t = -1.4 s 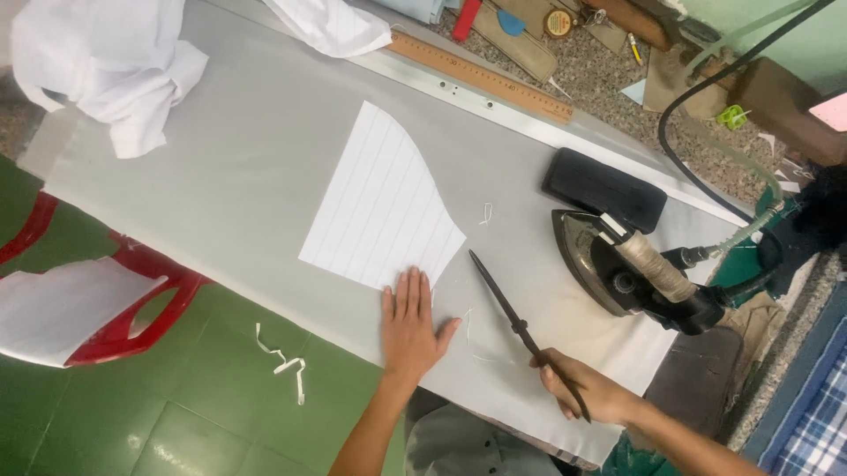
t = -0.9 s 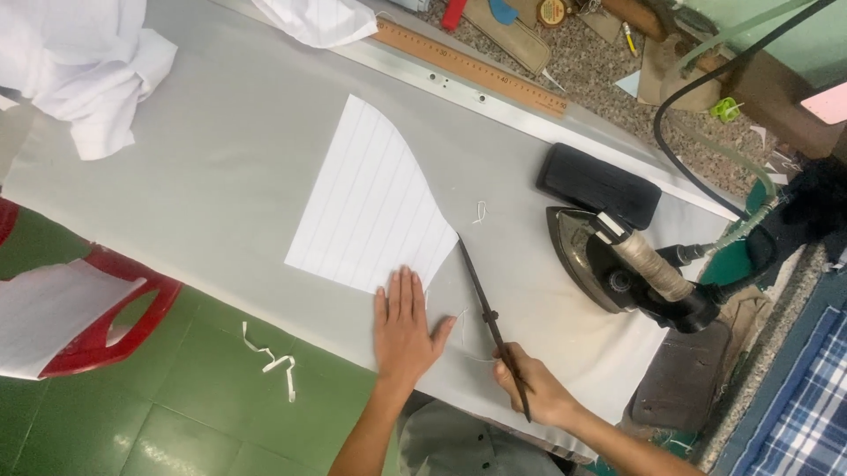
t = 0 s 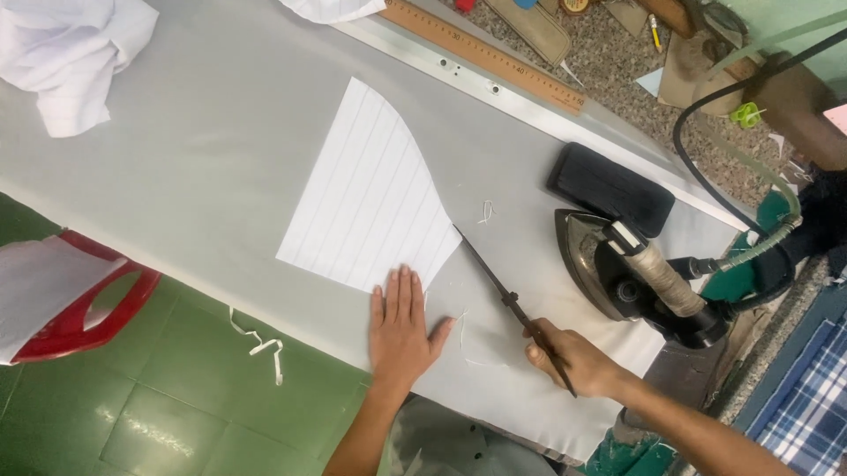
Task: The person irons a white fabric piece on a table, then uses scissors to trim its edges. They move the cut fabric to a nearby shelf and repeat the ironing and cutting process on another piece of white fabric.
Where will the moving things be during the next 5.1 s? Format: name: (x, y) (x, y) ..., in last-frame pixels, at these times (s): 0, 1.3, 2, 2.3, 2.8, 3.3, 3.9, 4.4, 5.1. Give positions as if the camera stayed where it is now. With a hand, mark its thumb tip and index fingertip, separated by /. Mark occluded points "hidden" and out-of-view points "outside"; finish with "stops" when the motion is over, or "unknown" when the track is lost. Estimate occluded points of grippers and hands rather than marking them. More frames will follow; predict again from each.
large black tailor's scissors: (511, 300) (517, 311) (467, 332) (468, 325) (476, 175) (400, 124) stops
curved white pinstriped fabric piece: (365, 198) (365, 198) (365, 198) (365, 198) (376, 211) (307, 228) outside outside outside
left hand: (453, 320)/(413, 273) (451, 319)/(406, 276) (358, 308)/(321, 260) (320, 274)/(286, 232) (298, 223)/(286, 223) (234, 263)/(244, 280) outside outside (31, 402)/(12, 391)
right hand: (528, 347)/(524, 344) (525, 363)/(517, 357) (456, 374)/(455, 388) (448, 366)/(455, 375) (490, 231)/(492, 192) (297, 324)/(314, 261) outside outside (145, 370)/(156, 362)

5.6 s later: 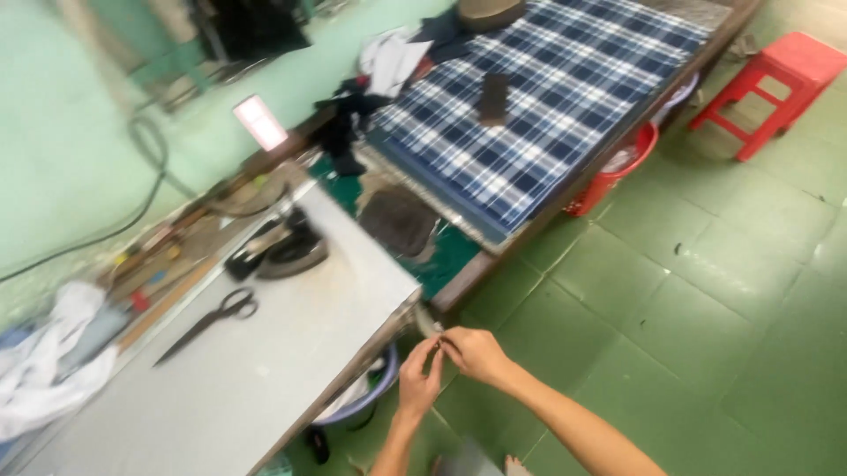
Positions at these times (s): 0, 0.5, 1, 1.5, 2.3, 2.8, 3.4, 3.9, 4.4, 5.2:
large black tailor's scissors: (212, 319) (212, 319) (212, 319) (212, 319) (212, 319) (212, 319) (212, 319) (212, 319) (246, 297) (256, 430)
folded white interfacing sheet: hidden hidden outside outside (396, 288) (223, 374) (155, 398) (180, 385) stops
left hand: (439, 353)/(440, 338) (485, 101)/(471, 74) (479, 44)/(469, 55) (474, 36)/(471, 41) (377, 311)/(376, 313) (181, 384)/(176, 398) (75, 419)/(73, 403) (114, 452)/(113, 443) (152, 410)/(134, 396) (207, 360)/(201, 336)
right hand: (443, 345)/(443, 344) (521, 101)/(520, 88) outside outside (406, 252)/(408, 243) (244, 319)/(249, 317) (189, 344)/(196, 346) (224, 356)/(218, 362) (276, 297)/(251, 287) (246, 468)/(273, 464)

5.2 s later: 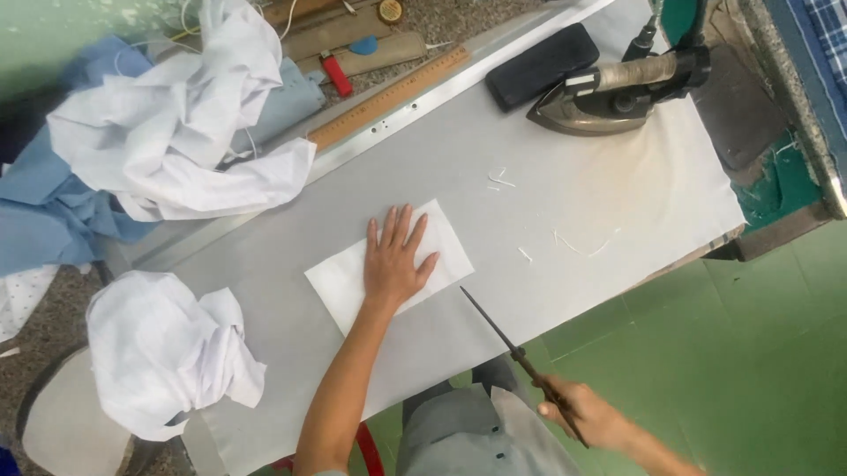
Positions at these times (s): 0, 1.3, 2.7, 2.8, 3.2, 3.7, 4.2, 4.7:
large black tailor's scissors: (519, 354) (466, 334) (452, 307) (451, 307) (445, 289) (455, 283) (465, 372) (431, 342)
left hand: (436, 252)/(424, 216) (420, 246)/(423, 215) (411, 246)/(400, 210) (411, 246)/(399, 210) (408, 245)/(388, 210) (394, 246)/(371, 214) (357, 242)/(340, 212) (351, 242)/(336, 213)
right hand: (541, 408)/(528, 388) (478, 379)/(467, 377) (459, 348)/(462, 356) (457, 349)/(462, 359) (451, 326)/(451, 334) (458, 335)/(458, 327) (484, 418)/(470, 411) (439, 386)/(435, 385)

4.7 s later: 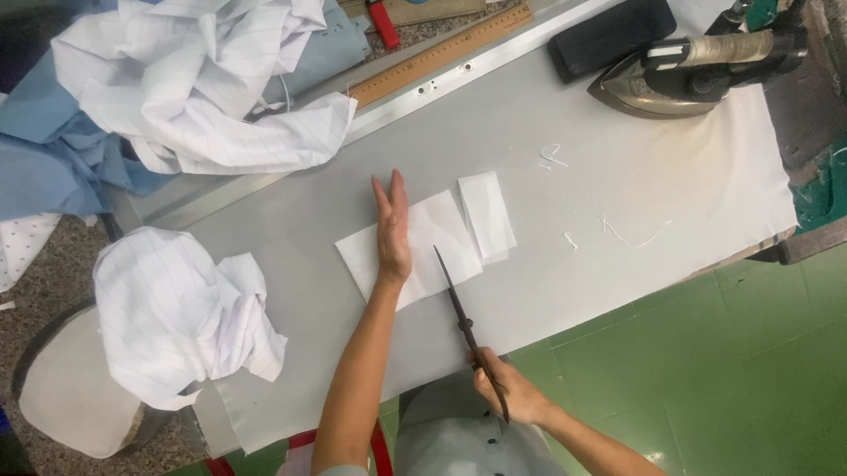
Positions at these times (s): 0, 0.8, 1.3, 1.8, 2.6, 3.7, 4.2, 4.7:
large black tailor's scissors: (466, 325) (468, 317) (456, 295) (452, 278) (633, 263) (686, 321) (684, 319) (672, 308)
white interfacing strip: hidden hidden hidden (450, 233) (503, 225) (591, 313) (603, 319) (632, 317)
left hand: (392, 212)/(373, 179) (391, 210)/(375, 177) (389, 209)/(374, 178) (378, 214)/(366, 178) (469, 200)/(458, 206) (531, 266)/(528, 267) (527, 265)/(522, 261) (521, 260)/(518, 261)
right hand: (475, 372)/(465, 369) (479, 361)/(469, 360) (464, 339)/(468, 351) (461, 315)/(462, 334) (673, 323)/(642, 308) (788, 356)/(702, 365) (780, 350)/(700, 361) (765, 336)/(687, 352)

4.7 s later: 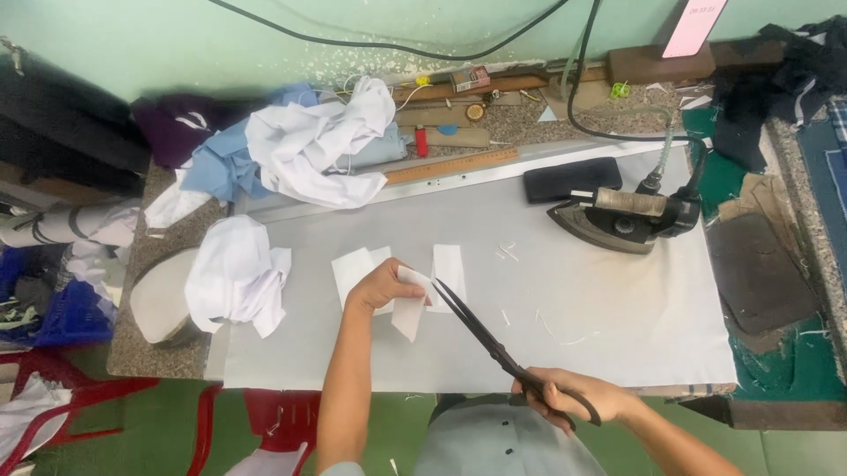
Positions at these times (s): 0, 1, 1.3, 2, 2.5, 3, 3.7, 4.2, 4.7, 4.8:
large black tailor's scissors: (500, 353) (524, 294) (523, 282) (488, 219) (495, 304) (490, 344) (505, 273) (495, 245) (493, 237) (480, 236)
white interfacing strip: (449, 272) (449, 272) (455, 274) (453, 314) (410, 292) (410, 282) (399, 290) (428, 271) (436, 104) (436, 104)
white interfacing strip: (412, 301) (416, 270) (416, 270) (416, 270) (416, 270) (416, 270) (416, 270) (421, 264) (436, 106) (436, 106)
left hand: (425, 294)/(427, 298) (422, 254)/(407, 253) (465, 259)/(451, 255) (467, 308)/(464, 276) (417, 273)/(419, 271) (409, 270)/(414, 275) (404, 275)/(403, 283) (440, 259)/(422, 251) (394, 111)/(379, 114) (350, 160)/(345, 152)
right hand: (543, 386)/(515, 402) (533, 323)/(521, 337) (519, 332)/(523, 322) (475, 284)/(487, 256) (519, 349)/(511, 367) (533, 371)/(503, 391) (519, 311)/(508, 316) (496, 274)/(511, 252) (484, 259)/(502, 237) (475, 258)/(490, 234)

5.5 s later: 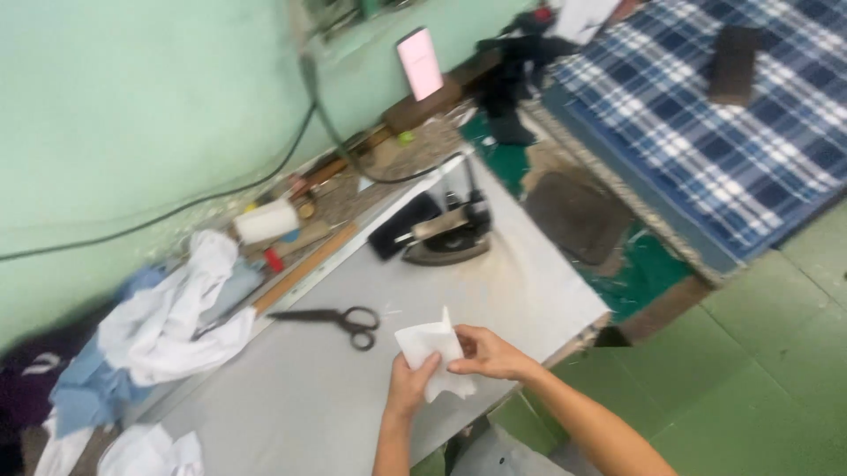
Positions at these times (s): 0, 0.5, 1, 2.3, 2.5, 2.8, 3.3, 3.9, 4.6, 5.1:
folded white interfacing sheet: (433, 356) (784, 179) outside hidden hidden outside hidden hidden hidden hidden
steam iron with wrapped handle: (447, 235) (447, 235) (447, 235) (447, 235) (447, 235) (447, 235) (447, 235) (447, 235) (588, 211) (581, 201)
left hand: (437, 355)/(439, 347) (713, 218)/(711, 203) (700, 69)/(670, 48) (590, 176)/(581, 169) (552, 254)/(539, 245) (559, 269)/(530, 258) (506, 304)/(486, 299) (397, 390)/(374, 378) (443, 237)/(415, 224) (379, 293)/(358, 274)
right hand: (448, 365)/(439, 346) (717, 229)/(714, 213) outside unknown

